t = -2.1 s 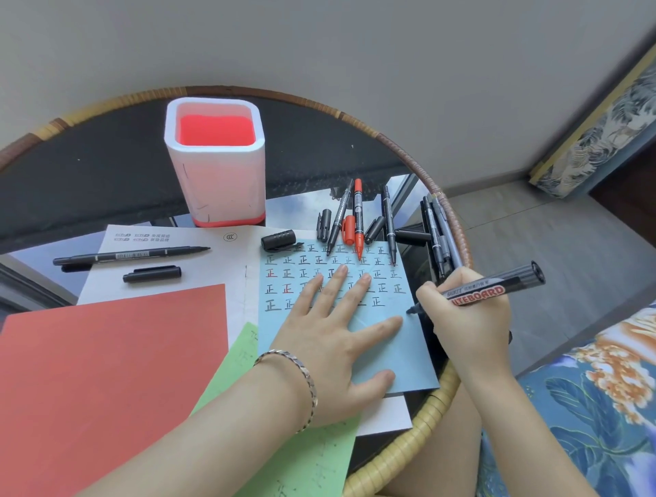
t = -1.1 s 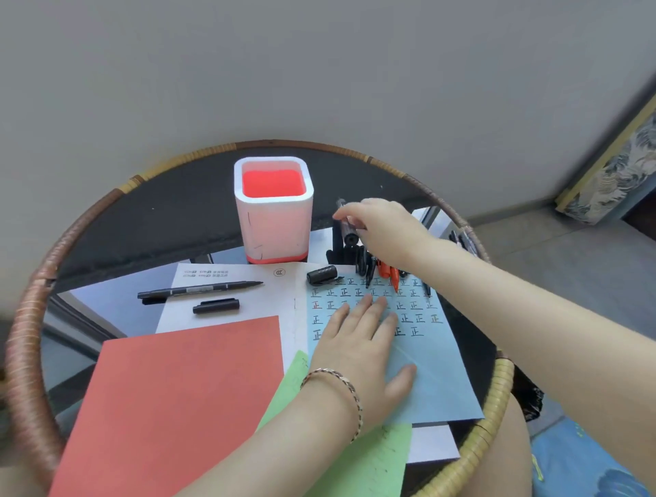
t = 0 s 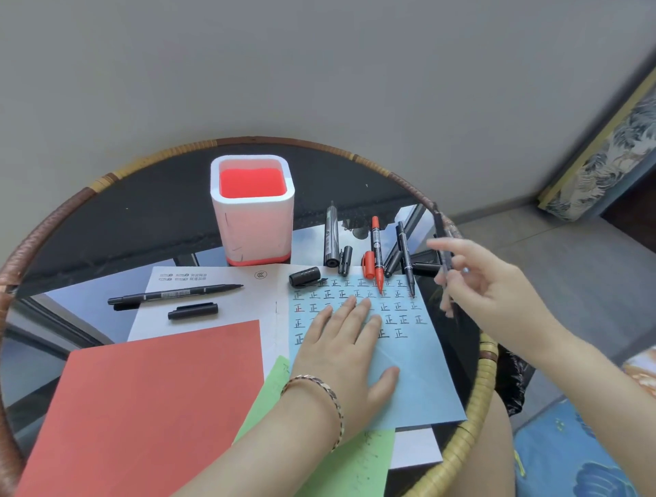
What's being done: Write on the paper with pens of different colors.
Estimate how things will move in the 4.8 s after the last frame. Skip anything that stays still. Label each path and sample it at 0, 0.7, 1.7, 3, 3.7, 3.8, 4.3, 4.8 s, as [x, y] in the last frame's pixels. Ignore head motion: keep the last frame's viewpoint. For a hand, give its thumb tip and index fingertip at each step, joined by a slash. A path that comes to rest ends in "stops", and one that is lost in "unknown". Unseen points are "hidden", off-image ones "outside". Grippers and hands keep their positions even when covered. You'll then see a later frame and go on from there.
slim black marker pen: [444, 256] [482, 304] [491, 316] [494, 315] [498, 315] [506, 316] [442, 255] [350, 252]
left hand: [394, 364]/[383, 295] [400, 383]/[404, 344] [397, 388]/[411, 358] [399, 386]/[412, 356] [398, 386]/[411, 357] [398, 386]/[411, 357] [409, 383]/[418, 349] [408, 388]/[426, 347]
right hand: [445, 274]/[422, 249] [478, 267]/[425, 285] [430, 296]/[437, 329] [434, 301]/[440, 330] [442, 305]/[451, 333] [447, 300]/[453, 330] [422, 242]/[426, 243] [380, 239]/[357, 232]

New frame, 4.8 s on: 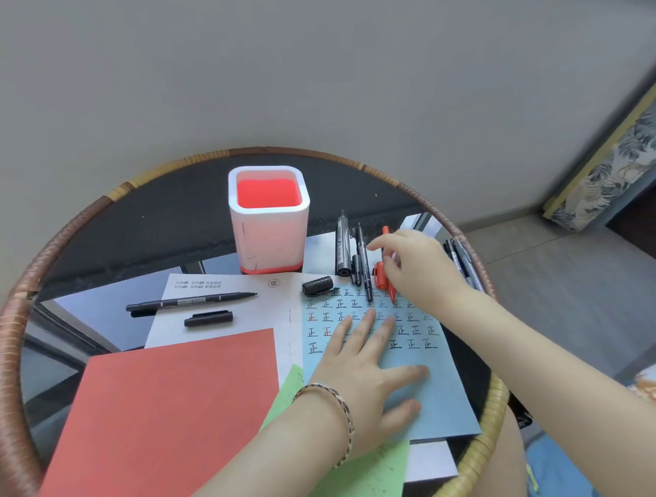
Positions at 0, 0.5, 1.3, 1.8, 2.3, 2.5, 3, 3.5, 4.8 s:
red marker pen: [388, 264] [386, 261] [438, 336] [391, 337] [386, 342] [384, 341] [389, 341] [391, 341] [418, 290]
left hand: [424, 399]/[439, 358] [426, 398]/[442, 358] [331, 406]/[326, 310] [334, 409]/[315, 303] [330, 405]/[315, 304] [333, 405]/[315, 304] [329, 407]/[314, 305] [329, 407]/[314, 304] [328, 391]/[321, 314]
right hand: [391, 249]/[369, 241] [386, 255]/[408, 258] [380, 310]/[368, 323] [330, 321]/[338, 358] [325, 329]/[333, 360] [322, 331]/[330, 361] [328, 333]/[338, 364] [328, 332]/[336, 363] [397, 278]/[400, 272]

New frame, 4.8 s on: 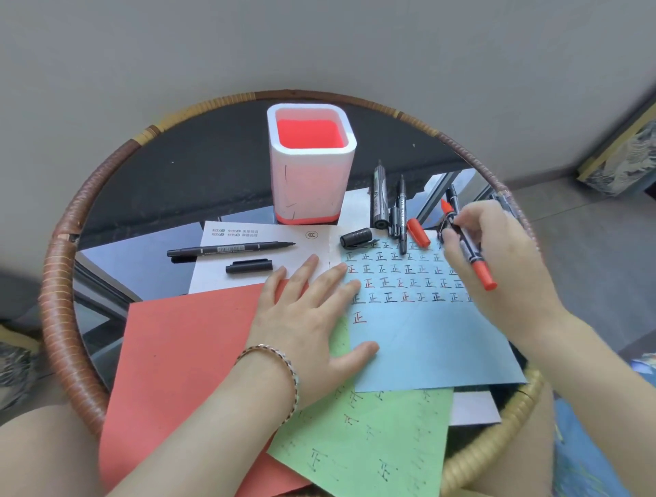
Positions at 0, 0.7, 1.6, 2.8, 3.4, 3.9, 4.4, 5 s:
red marker pen: [467, 244] [428, 230] stops
slim black marker pen: [453, 199] [462, 224] [459, 284] [453, 300] [456, 300] [458, 300] [455, 300] [481, 305]
right hand: [446, 230]/[450, 224] [465, 219]/[459, 206] [397, 272]/[396, 264] [393, 279]/[402, 311] [398, 285]/[411, 315] [399, 285]/[415, 315] [395, 288]/[411, 317] [416, 272]/[426, 305]

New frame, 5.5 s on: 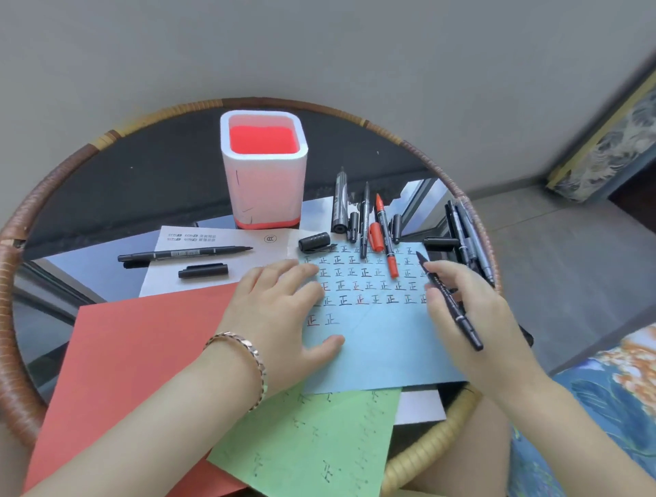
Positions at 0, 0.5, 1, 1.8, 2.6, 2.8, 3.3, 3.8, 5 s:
slim black marker pen: [450, 301] [419, 244] [406, 240] stops
black marker pen with white lettering: [458, 237] [458, 237] [458, 227] [461, 298] [420, 300] stops
left hand: [341, 338]/[315, 316] [351, 341]/[336, 290] [349, 340]/[339, 287] [348, 340]/[341, 282] [346, 340]/[335, 288] stops
right hand: [426, 289]/[417, 266] [441, 248]/[417, 231] [459, 234]/[460, 217] [391, 270]/[395, 279] [375, 278]/[373, 314] [371, 279]/[370, 316] [371, 280]/[370, 315] [369, 286]/[369, 320] [378, 294]/[382, 323]

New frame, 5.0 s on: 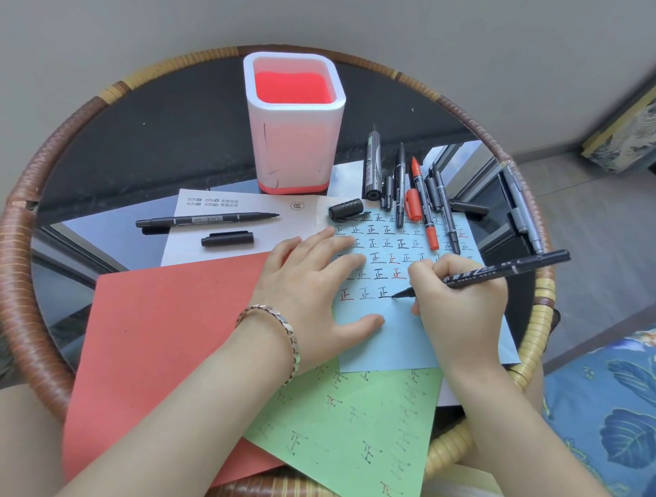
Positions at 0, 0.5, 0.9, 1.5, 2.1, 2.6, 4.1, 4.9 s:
black marker pen with white lettering: [482, 275] [479, 281] [532, 212] [501, 216] stops
grey pen: [524, 211] [524, 211] [524, 211] [546, 197] outside [531, 273] [514, 277] [514, 278]
left hand: [386, 315]/[368, 263] [398, 316]/[376, 274] [402, 316]/[387, 250] [408, 320]/[390, 260] [403, 315]/[390, 246] [399, 316]/[388, 243] [401, 315]/[389, 247] [402, 316]/[387, 249]
right hand: [421, 268]/[423, 299] [433, 246]/[428, 240] [545, 239]/[523, 211] [518, 217]/[521, 202] [477, 222]/[496, 243] [421, 239]/[430, 275] [424, 268]/[442, 286] [422, 267]/[444, 289]

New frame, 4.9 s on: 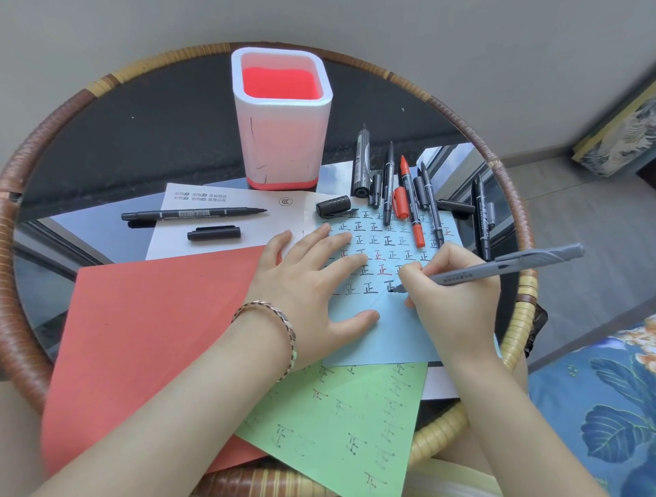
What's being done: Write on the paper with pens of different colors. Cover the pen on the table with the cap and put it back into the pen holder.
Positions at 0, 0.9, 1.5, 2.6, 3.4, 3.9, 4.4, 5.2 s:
black marker pen with white lettering: [481, 218] [481, 218] [481, 218] [481, 218] [481, 218] [481, 218] [481, 218] [504, 210]
grey pen: [488, 270] [471, 286] [526, 234] [477, 229] [428, 245] [453, 235] [336, 33] [319, 95]
grey pen cap: [490, 213] [490, 213] [492, 214] [304, 248] [314, 278] [323, 240] hidden hidden
left hand: [384, 310]/[373, 245] [384, 309]/[375, 244] [389, 315]/[380, 244] [326, 259]/[319, 248] [345, 286]/[353, 277] [359, 242]/[359, 221] [274, 100]/[267, 102] [435, 200]/[441, 189]
right hand: [408, 263]/[428, 285] [410, 239]/[409, 236] [485, 231]/[518, 225] [474, 183]/[433, 239] [414, 208]/[390, 252] [404, 198]/[397, 246] [296, 51]/[301, 64] [510, 218]/[508, 196]

